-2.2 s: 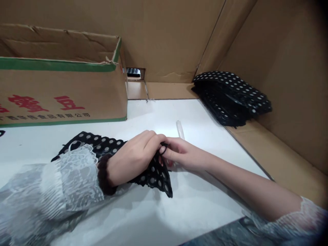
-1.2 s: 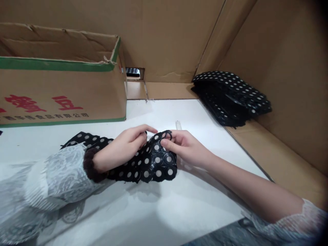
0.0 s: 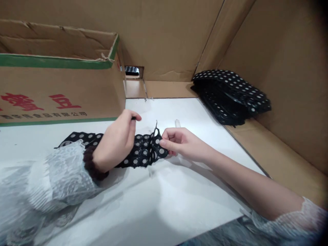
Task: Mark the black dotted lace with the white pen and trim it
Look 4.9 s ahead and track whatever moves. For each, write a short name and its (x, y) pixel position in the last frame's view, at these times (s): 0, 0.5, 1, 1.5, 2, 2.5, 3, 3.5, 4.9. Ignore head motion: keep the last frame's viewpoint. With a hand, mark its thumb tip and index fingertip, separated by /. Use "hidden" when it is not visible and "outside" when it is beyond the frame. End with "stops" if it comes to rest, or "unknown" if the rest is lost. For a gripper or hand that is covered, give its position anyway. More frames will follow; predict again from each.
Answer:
black dotted perforated sheet: (134, 154) (114, 142) (114, 145) (135, 156) (113, 144) (105, 143) (130, 153) (111, 145) (128, 151)
left hand: (136, 123)/(140, 119) (153, 144)/(156, 142) (155, 150)/(158, 149) (136, 131)/(147, 132) (155, 141)/(151, 148) (146, 134)/(150, 136) (131, 126)/(138, 129) (154, 151)/(153, 157) (128, 103)/(118, 103)
right hand: (159, 144)/(167, 147) (160, 145)/(163, 148) (157, 150)/(161, 154) (161, 145)/(169, 148) (158, 143)/(161, 149) (158, 146)/(164, 155) (160, 149)/(167, 156) (157, 149)/(161, 157) (166, 147)/(168, 143)

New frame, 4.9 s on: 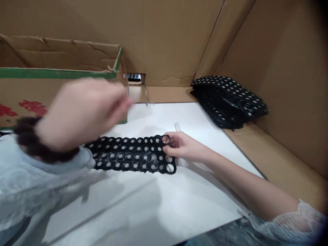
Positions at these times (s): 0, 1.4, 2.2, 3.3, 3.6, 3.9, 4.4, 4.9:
black dotted perforated sheet: (128, 154) (109, 145) (107, 146) (114, 149) (114, 150) (134, 162) (115, 150) (115, 150)
left hand: (128, 109)/(119, 109) (153, 153)/(149, 153) (154, 151)/(150, 156) (159, 154)/(161, 161) (155, 153)/(156, 158) (139, 135)/(142, 138) (152, 158)/(161, 156) (154, 158)/(159, 157)
right hand: (165, 151)/(166, 147) (156, 154)/(159, 157) (159, 155)/(160, 159) (157, 158)/(162, 159) (158, 160)/(163, 158) (161, 152)/(168, 157) (159, 164)/(163, 173) (156, 163)/(159, 169)

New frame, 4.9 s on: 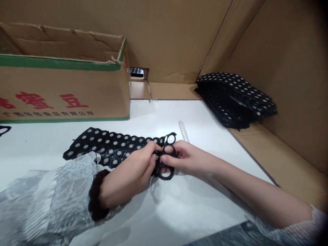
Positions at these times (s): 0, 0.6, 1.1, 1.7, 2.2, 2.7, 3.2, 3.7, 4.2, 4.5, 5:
black dotted perforated sheet: (118, 148) (117, 146) (120, 147) (144, 152) (122, 144) (139, 149) (121, 144) (118, 143) (146, 156) (117, 140) (119, 142)
small black rings: hidden (148, 149) (142, 144) (136, 137) hidden hidden hidden hidden (146, 139) (144, 140) (141, 141)
left hand: (158, 157)/(164, 156) (151, 152)/(154, 151) (161, 161)/(160, 162) (137, 134)/(143, 136) (154, 153)/(151, 157) (137, 136)/(138, 138) (155, 150)/(158, 149) (149, 152)/(152, 152) (144, 138)/(150, 142) (152, 142)/(153, 144) (157, 146)/(155, 146)
right hand: (161, 162)/(164, 169) (164, 175)/(169, 180) (162, 168)/(168, 167) (170, 161)/(171, 166) (162, 160)/(164, 155) (168, 162)/(169, 157) (161, 159)/(163, 159) (165, 160)/(167, 161) (169, 160)/(171, 158) (168, 152)/(166, 150) (165, 151)/(165, 155)

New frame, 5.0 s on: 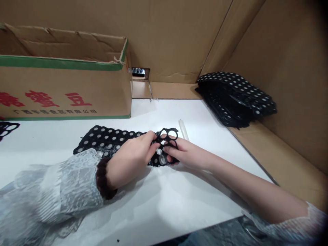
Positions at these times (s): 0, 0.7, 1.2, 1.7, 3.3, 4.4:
black dotted perforated sheet: (120, 140) (147, 153) (123, 140) (146, 150) (120, 141) (140, 147)
small black rings: (142, 139) (138, 141) (140, 137) (141, 133) hidden hidden
left hand: (157, 144)/(155, 145) (145, 140)/(148, 140) (154, 150)/(154, 151) (143, 132)/(148, 129) (155, 136)/(160, 132) (102, 72)/(111, 68)
right hand: (165, 150)/(165, 153) (168, 149)/(162, 139) (161, 149)/(160, 141) (165, 136)/(168, 137) (168, 134)/(165, 133) (180, 122)/(179, 122)

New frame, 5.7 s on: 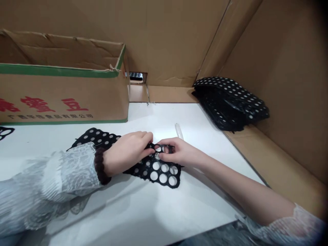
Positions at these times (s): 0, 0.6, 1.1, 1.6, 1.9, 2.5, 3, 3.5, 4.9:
black dotted perforated sheet: (141, 167) (141, 171) (145, 172) (143, 172) (143, 173) (138, 163) (145, 168) (143, 169) (121, 151)
left hand: (155, 149)/(150, 146) (151, 153)/(151, 152) (150, 150)/(149, 150) (153, 151)/(151, 149) (149, 149)/(149, 150) (144, 138)/(147, 138) (148, 147)/(153, 144) (149, 152)/(152, 151) (149, 158)/(153, 161)
right hand: (159, 156)/(155, 153) (157, 156)/(153, 157) (158, 153)/(150, 154) (158, 151)/(155, 158) (158, 153)/(152, 159) (156, 155)/(160, 158) (158, 158)/(162, 156) (157, 160)/(165, 158) (154, 167)/(160, 157)

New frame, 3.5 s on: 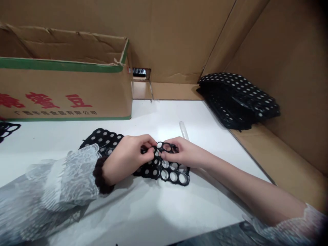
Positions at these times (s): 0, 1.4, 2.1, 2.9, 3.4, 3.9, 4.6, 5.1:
black dotted perforated sheet: (147, 167) (125, 149) (125, 149) (136, 149) (141, 151) (154, 158) (152, 161) (136, 148)
left hand: (153, 150)/(156, 149) (154, 156)/(158, 159) (149, 163)/(154, 158) unknown
right hand: (161, 158)/(170, 157) (158, 165)/(165, 155) (159, 160)/(162, 152) (171, 156)/(169, 148) (166, 145)/(170, 148) (162, 149)/(161, 150) (161, 146)/(161, 149) (161, 144)/(157, 146)

